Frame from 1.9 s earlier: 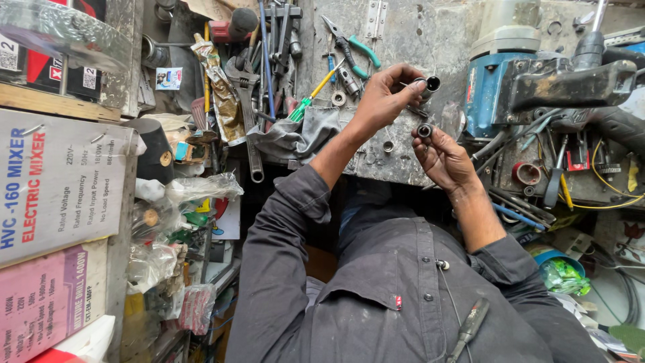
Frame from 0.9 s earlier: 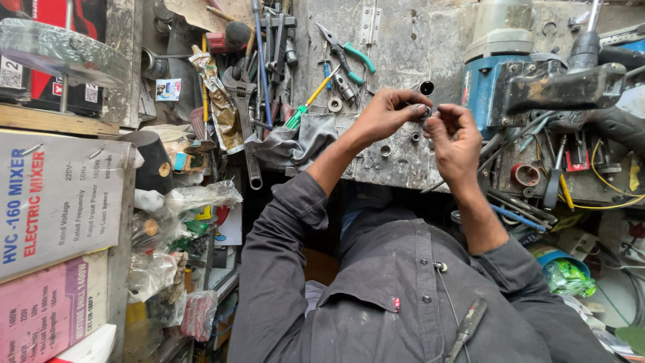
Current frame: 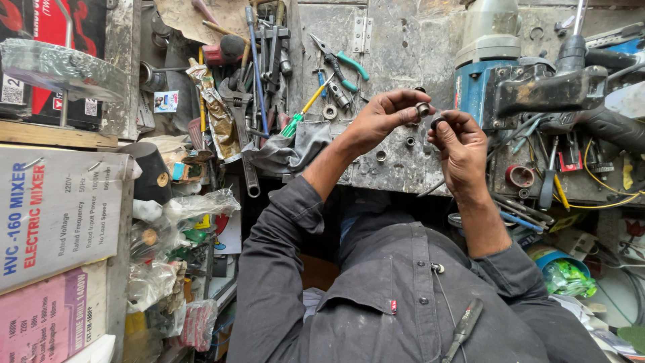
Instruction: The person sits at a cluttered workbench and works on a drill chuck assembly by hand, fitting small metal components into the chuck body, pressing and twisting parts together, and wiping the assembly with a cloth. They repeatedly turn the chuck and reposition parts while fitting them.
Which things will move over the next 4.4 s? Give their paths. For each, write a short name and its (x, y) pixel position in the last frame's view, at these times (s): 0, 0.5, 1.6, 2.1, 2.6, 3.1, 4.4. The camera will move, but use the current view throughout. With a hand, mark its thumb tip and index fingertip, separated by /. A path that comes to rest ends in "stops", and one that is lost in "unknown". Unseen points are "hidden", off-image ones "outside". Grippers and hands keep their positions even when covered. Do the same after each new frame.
cylindrical metal chuck body: (421, 109) (423, 120) (423, 122) (425, 120) (422, 119) (418, 117) (424, 119)
left hand: (416, 112)/(428, 99) (418, 126)/(428, 110) (423, 125)/(433, 114) (427, 127)/(436, 115) (423, 126)/(427, 114) stops
right hand: (443, 125)/(445, 116) (436, 123)/(437, 114) (429, 131)/(430, 117) (433, 127)/(436, 119) (430, 128)/(431, 115) (450, 124)/(448, 119) (423, 128)/(433, 112)

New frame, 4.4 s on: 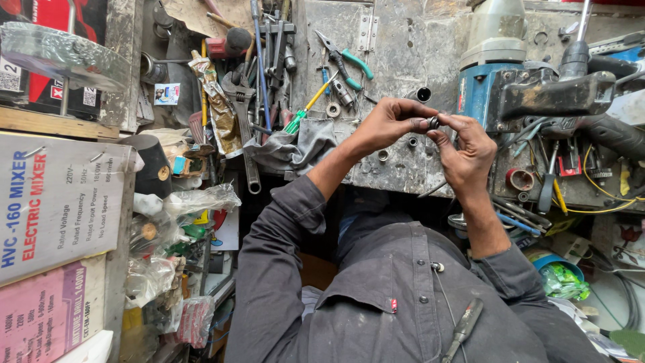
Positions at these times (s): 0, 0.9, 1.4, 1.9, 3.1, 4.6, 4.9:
cylindrical metal chuck body: (431, 122) (433, 121) (426, 125) (428, 120) (425, 110) (417, 123) (422, 121)
left hand: (426, 125)/(435, 114) (426, 125)/(432, 113) (423, 130)/(429, 120) (422, 123)/(429, 114) (421, 115)/(425, 98) (422, 127)/(421, 115) (423, 126)/(424, 114)
right hand: (431, 131)/(441, 115) (438, 132)/(444, 120) (432, 135)/(437, 122) (434, 125)/(437, 113) (435, 126)/(442, 115) (424, 124)/(427, 118) (431, 121)/(430, 115)

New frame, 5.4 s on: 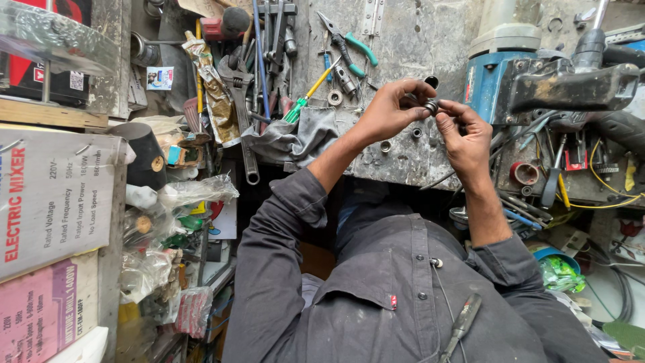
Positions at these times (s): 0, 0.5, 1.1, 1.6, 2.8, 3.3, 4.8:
cylindrical metal chuck body: (430, 106) (434, 105) (437, 106) (435, 98) (429, 110) (440, 114) (454, 111)
short silver metal ring: (385, 146) (385, 146) (385, 146) (385, 146) (432, 121) (444, 117) hidden
left hand: (428, 113)/(433, 97) (428, 116)/(438, 96) (434, 110)/(438, 97) (430, 103)/(435, 89) (430, 114)/(432, 100) (435, 121)/(438, 106) (443, 112)/(457, 100)
right hand: (439, 115)/(441, 102) (444, 110)/(443, 103) (444, 111)/(446, 104) (472, 104)/(457, 98) (416, 130)/(428, 117) (437, 125)/(450, 102) (454, 128)/(476, 102)

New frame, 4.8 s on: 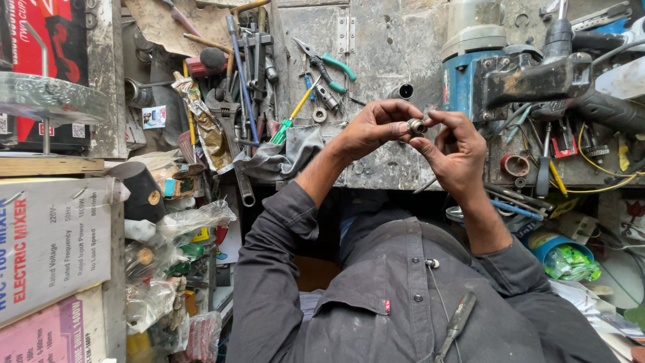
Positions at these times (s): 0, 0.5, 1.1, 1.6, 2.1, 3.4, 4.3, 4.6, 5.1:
cylindrical metal chuck body: (415, 126) (415, 121) (416, 123) (416, 120) (413, 121) (414, 119) (415, 120) (417, 113) (417, 112)
small black ring: hidden (451, 126) (442, 122) (423, 120) hidden (396, 129) hidden hidden (399, 125)
left hand: (405, 128)/(418, 115) (404, 122)/(416, 111) (408, 122)/(414, 114) (410, 119)/(419, 109) (409, 109)/(418, 110) (411, 110)/(415, 115) (415, 116)/(417, 119) (412, 106)/(415, 111) (414, 102)/(418, 112)
right hand: (417, 141)/(433, 116) (450, 130)/(456, 99) (442, 124)/(448, 113) (425, 126)/(431, 116) (424, 124)/(429, 117) (423, 122)/(428, 113) (421, 119)/(426, 116) (425, 117)/(429, 108) (425, 116)/(428, 107)

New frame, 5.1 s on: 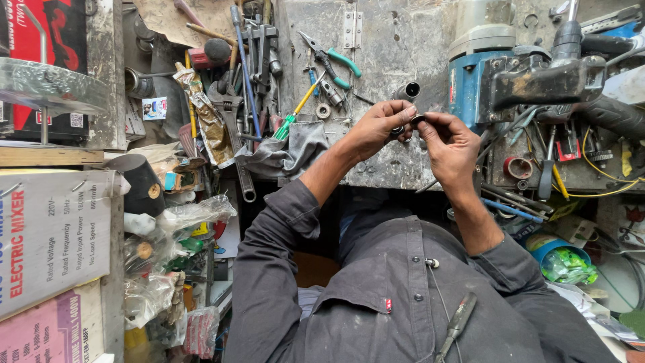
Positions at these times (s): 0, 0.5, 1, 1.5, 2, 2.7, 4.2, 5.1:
cylindrical metal chuck body: (415, 120) (415, 118) (422, 113) (422, 117) (424, 115) (420, 114) (401, 98) (410, 104)
small black ring: (397, 131) hidden hidden hidden hidden hidden (386, 111) (395, 119)
left hand: (412, 110)/(416, 119) (414, 110)/(416, 121) (417, 115)/(417, 116) (422, 125)/(417, 121) (418, 115)/(420, 116) (418, 120)/(416, 114) (392, 84)/(409, 86) (403, 93)/(419, 97)
right hand: (422, 124)/(426, 115) (417, 124)/(425, 113) (423, 120)/(429, 108) (426, 123)/(431, 112) (429, 117)/(437, 109) (436, 116)/(425, 106) (424, 99)/(430, 94) (423, 102)/(427, 97)

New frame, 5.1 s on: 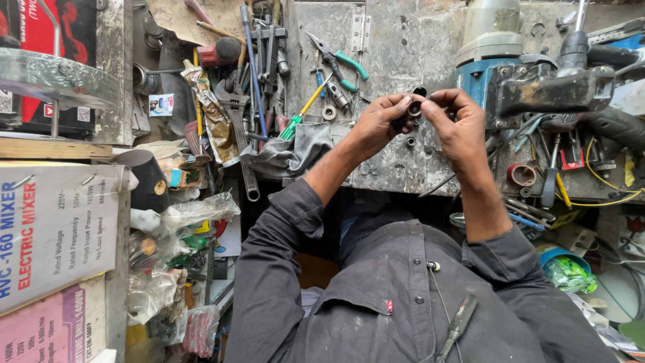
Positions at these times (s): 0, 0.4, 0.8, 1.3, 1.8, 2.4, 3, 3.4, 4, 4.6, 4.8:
cylindrical metal chuck body: (414, 108) (390, 92) (395, 95) (408, 105) (402, 101) (400, 99) (414, 105) (421, 109) (421, 117) (425, 115) (425, 112)
small black ring: (399, 123) (383, 109) (386, 112) (395, 123) (394, 119) (397, 114) (422, 109) hidden hidden hidden hidden
left hand: (408, 98)/(423, 102) (381, 82)/(397, 85) (387, 86)/(403, 90) (400, 95)/(415, 100) (393, 93)/(409, 95) (392, 89)/(408, 91) (404, 96)/(419, 97) (412, 104)/(423, 100) (413, 112)/(421, 106) stops
right hand: (428, 107)/(431, 102) (416, 140)/(412, 111) (414, 126)/(411, 115) (378, 149)/(384, 144) (400, 130)/(404, 125) (394, 123)/(404, 106) (418, 117)/(430, 100) (420, 117)/(428, 98) (419, 126)/(427, 110) (422, 122)/(433, 104) (426, 119)/(434, 106)

